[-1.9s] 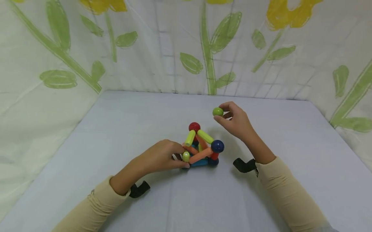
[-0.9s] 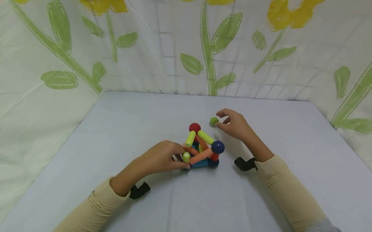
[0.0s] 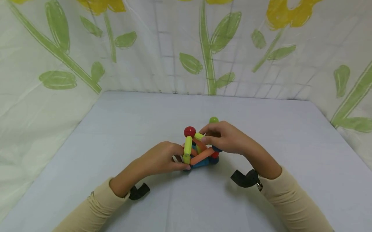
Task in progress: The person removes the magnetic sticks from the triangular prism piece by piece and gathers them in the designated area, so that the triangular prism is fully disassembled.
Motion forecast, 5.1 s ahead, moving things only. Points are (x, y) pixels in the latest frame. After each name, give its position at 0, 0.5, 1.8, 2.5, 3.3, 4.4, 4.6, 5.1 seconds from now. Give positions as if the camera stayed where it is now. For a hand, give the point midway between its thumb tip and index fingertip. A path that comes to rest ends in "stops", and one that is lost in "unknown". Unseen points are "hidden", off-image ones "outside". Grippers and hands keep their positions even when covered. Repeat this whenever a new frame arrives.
short lime-green magnetic stick: (201, 138) (205, 123) (229, 127) (230, 133) hidden (232, 134) stops
short lime-green magnetic stick: (188, 145) (188, 145) (188, 145) (188, 145) (188, 145) (184, 152) (185, 150) (202, 131)
right hand: (198, 138) (203, 125) (228, 127) (231, 130) (216, 126) (181, 149) (181, 149) (195, 132)

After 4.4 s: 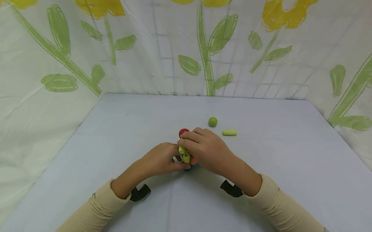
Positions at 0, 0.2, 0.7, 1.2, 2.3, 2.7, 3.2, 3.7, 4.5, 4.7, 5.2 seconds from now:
short lime-green magnetic stick: (182, 149) (183, 147) (198, 128) (212, 120) (229, 137) stops
long orange magnetic stick: (191, 151) (191, 151) (191, 151) (191, 151) (191, 151) (191, 151) (191, 151) (196, 152) (197, 145) (203, 138) (213, 128)
right hand: (180, 148) (181, 148) (193, 131) (207, 122) (228, 137) (226, 137) (217, 130) (194, 153) (193, 137) (199, 125) (210, 111)

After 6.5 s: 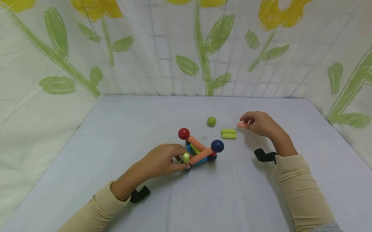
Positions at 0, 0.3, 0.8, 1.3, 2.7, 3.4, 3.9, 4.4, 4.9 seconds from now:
short lime-green magnetic stick: (186, 158) (186, 158) (186, 158) (186, 158) (183, 164) (210, 131) (224, 138) stops
long orange magnetic stick: (244, 126) (248, 130) (248, 130) (253, 130) stops
right hand: (237, 123) (240, 130) (240, 130) (230, 120) (181, 166) (205, 134) (222, 140) (224, 141) (207, 133)

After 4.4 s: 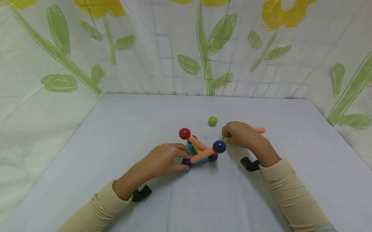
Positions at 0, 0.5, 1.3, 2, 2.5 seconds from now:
red magnetic ball: (185, 133) (185, 133) (187, 147) (189, 138) (211, 116)
magnetic stick frame with blue balls: (202, 157) (202, 157) (200, 168) (206, 165) (207, 161)
left hand: (187, 165) (188, 166) (194, 173) stops
right hand: (225, 140) (209, 132) (184, 152) (184, 142) (205, 118)

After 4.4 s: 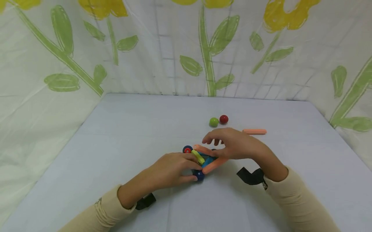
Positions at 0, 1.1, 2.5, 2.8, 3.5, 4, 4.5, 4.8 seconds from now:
long orange magnetic stick: (203, 150) (211, 135) (251, 137) (250, 136) (261, 137) stops
right hand: (204, 151) (208, 139) (251, 138) (247, 136) (216, 141) (196, 165) (198, 154) (203, 153)

